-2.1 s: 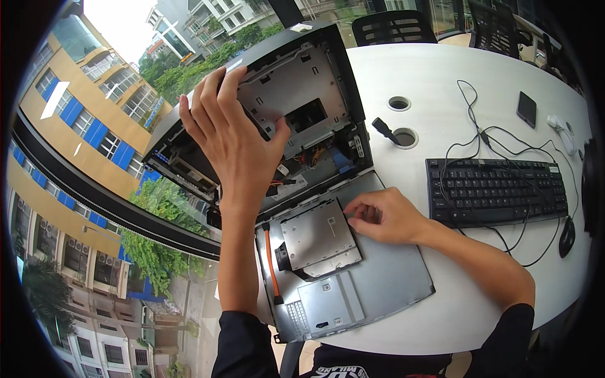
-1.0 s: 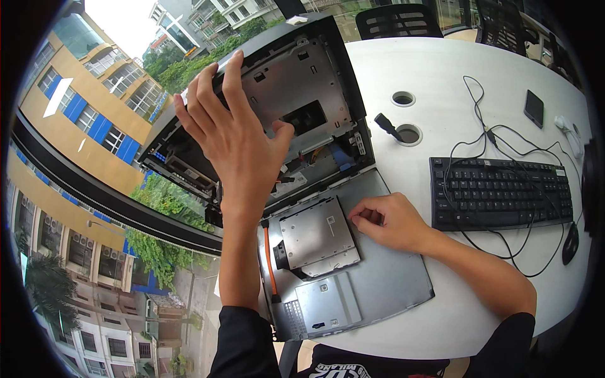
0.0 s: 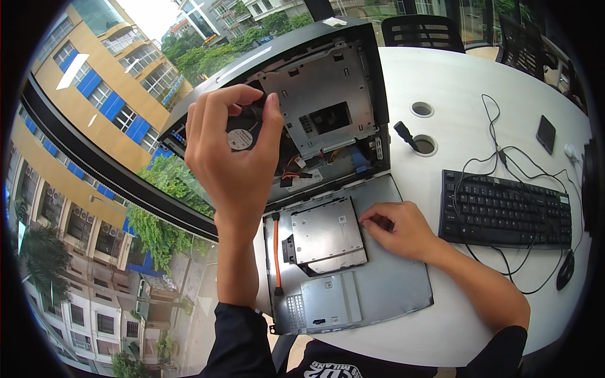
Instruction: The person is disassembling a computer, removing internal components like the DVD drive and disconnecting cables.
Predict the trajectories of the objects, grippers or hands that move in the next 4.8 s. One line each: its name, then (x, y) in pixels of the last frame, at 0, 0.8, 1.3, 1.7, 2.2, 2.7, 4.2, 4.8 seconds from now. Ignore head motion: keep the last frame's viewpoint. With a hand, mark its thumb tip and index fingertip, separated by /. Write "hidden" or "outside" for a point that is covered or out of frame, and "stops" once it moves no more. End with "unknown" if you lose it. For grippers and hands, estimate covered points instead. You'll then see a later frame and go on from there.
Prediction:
metal drive cage: (321, 100) (324, 98) (320, 96) (319, 96) (321, 97) (307, 99) (301, 107) (306, 101)
left hand: (271, 102)/(256, 100) (241, 92)/(236, 71) (227, 84)/(231, 71) (229, 83)/(234, 71) (231, 84)/(235, 71) (228, 85)/(232, 71) (250, 94)/(233, 76) (243, 91)/(228, 70)
right hand: (368, 227)/(365, 221) (326, 112)/(318, 119) (317, 109)/(312, 123) (318, 109)/(315, 126) (318, 109)/(319, 129) (302, 115)/(304, 132) (285, 178)/(297, 132) (301, 172)/(301, 136)

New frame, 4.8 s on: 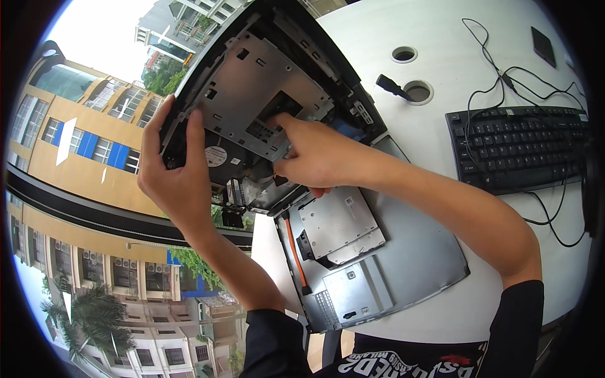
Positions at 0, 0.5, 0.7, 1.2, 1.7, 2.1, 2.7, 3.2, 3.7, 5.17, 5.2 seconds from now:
metal drive cage: (260, 94) (262, 93) (258, 95) (253, 105) (253, 106) (259, 99) (258, 97) (257, 96) (262, 93) (257, 90) (258, 87)
left hand: (192, 113)/(172, 100) (195, 111)/(174, 100) (191, 108)/(171, 99) (201, 111)/(173, 96) (237, 122)/(178, 92) (252, 126)/(181, 84) (256, 119)/(181, 87) stops
right hand: (285, 167)/(279, 129) (289, 163)/(280, 129) (315, 151)/(297, 125) (338, 130)/(323, 116) (314, 118)/(310, 106) (309, 101)/(314, 98) (307, 103)/(312, 98) (321, 87)/(325, 72) (316, 98)/(324, 66) (278, 102)/(273, 114) (278, 103)/(272, 115)

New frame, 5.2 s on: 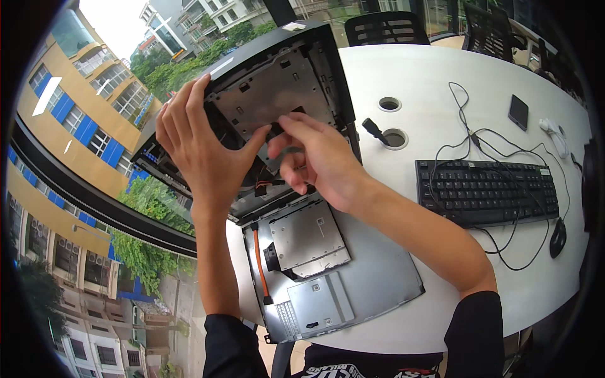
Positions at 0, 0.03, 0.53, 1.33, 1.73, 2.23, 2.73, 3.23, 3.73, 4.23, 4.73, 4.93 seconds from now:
metal drive cage: (274, 102) (276, 100) (282, 97) (283, 96) (284, 96) (279, 100) (285, 100) (283, 100) (286, 100) (286, 99) (287, 96) (285, 94)
left hand: (263, 125)/(212, 73) (262, 125)/(211, 74) (266, 120)/(209, 73) (270, 120)/(211, 73) (270, 120)/(211, 74) (259, 115)/(206, 71) (272, 137)/(242, 135) (271, 136)/(243, 136) (271, 133)/(248, 138) stops
right hand: (289, 118)/(278, 128) (288, 119)/(276, 128) (293, 110)/(280, 121) (289, 116)/(283, 130) (288, 116)/(280, 129) (289, 113)/(286, 126) (290, 113)/(284, 125) (290, 114)/(283, 125) (288, 115)/(283, 125) (291, 110)/(286, 126) (294, 104)/(286, 124) (292, 102)/(286, 123)

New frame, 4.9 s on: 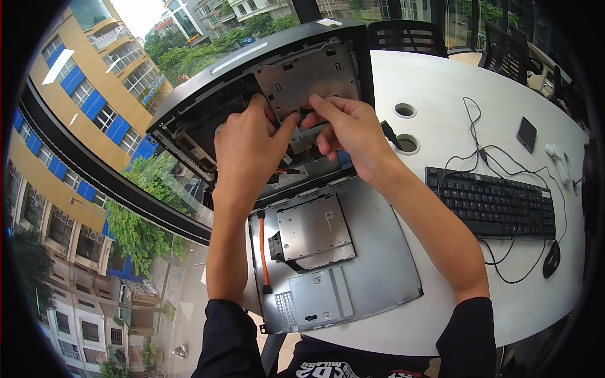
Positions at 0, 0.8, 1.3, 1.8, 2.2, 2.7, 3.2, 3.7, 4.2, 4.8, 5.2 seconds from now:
metal drive cage: (308, 89) (318, 98) (310, 113) (305, 114) (295, 115) (309, 103) (307, 96) stops
left hand: (293, 121)/(268, 126) (292, 102)/(262, 48) (275, 99)/(242, 54) (273, 98)/(226, 50) (271, 96)/(224, 50) (282, 97)/(245, 56) (282, 101)/(252, 53) (275, 105)/(256, 52) (275, 105)/(255, 55) unknown
right hand: (315, 97)/(306, 117) (381, 103)/(385, 63) (349, 141)/(352, 86) (345, 145)/(354, 90) (341, 135)/(351, 90) (349, 113)/(357, 80) (346, 107)/(353, 80) (351, 105)/(354, 79) (347, 105)/(355, 77) (347, 92)/(353, 86) (339, 103)/(355, 88)

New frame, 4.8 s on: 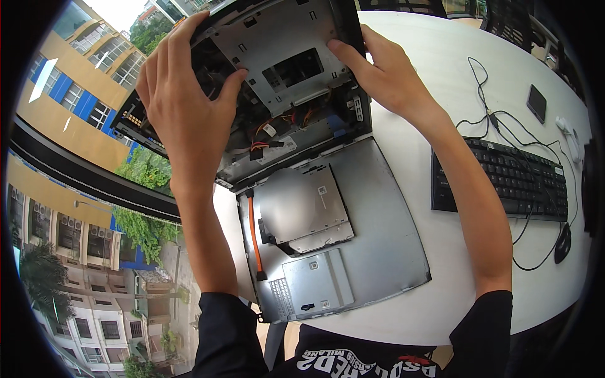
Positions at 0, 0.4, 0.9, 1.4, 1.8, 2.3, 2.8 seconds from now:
metal drive cage: (285, 52) (286, 52) (283, 52) (288, 57) (291, 72) stops
right hand: (331, 47)/(340, 41) (322, 60)/(342, 43) (323, 70)/(353, 52) (322, 66)/(341, 35) (343, 61)/(355, 43) (340, 22)/(351, 40) (364, 33)/(359, 55)

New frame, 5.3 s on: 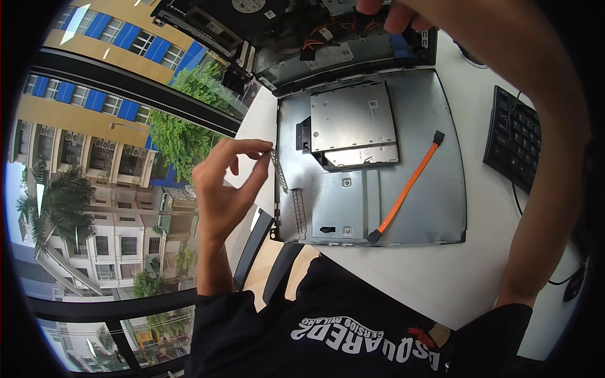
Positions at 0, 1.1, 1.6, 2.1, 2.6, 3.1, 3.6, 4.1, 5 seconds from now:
perforated metal slot cover: (280, 170) (285, 134) (288, 124) (252, 71) (255, 62) (242, 70) (244, 68) (250, 55) (248, 54)
left hand: (260, 156)/(264, 147) (248, 142)/(260, 121) (261, 142)/(260, 128) (240, 89)/(245, 74) (240, 78)/(246, 66) (238, 69)/(242, 60) (237, 67)/(241, 57) (237, 71)/(239, 58) (240, 74)/(236, 65)
right hand: outside (303, 138)/(303, 131) (326, 118)/(319, 108) (410, 137)/(410, 131) (415, 136)/(406, 129) (428, 128)/(418, 120) (438, 124)/(428, 116) (433, 127)/(422, 119) (419, 132)/(415, 126)

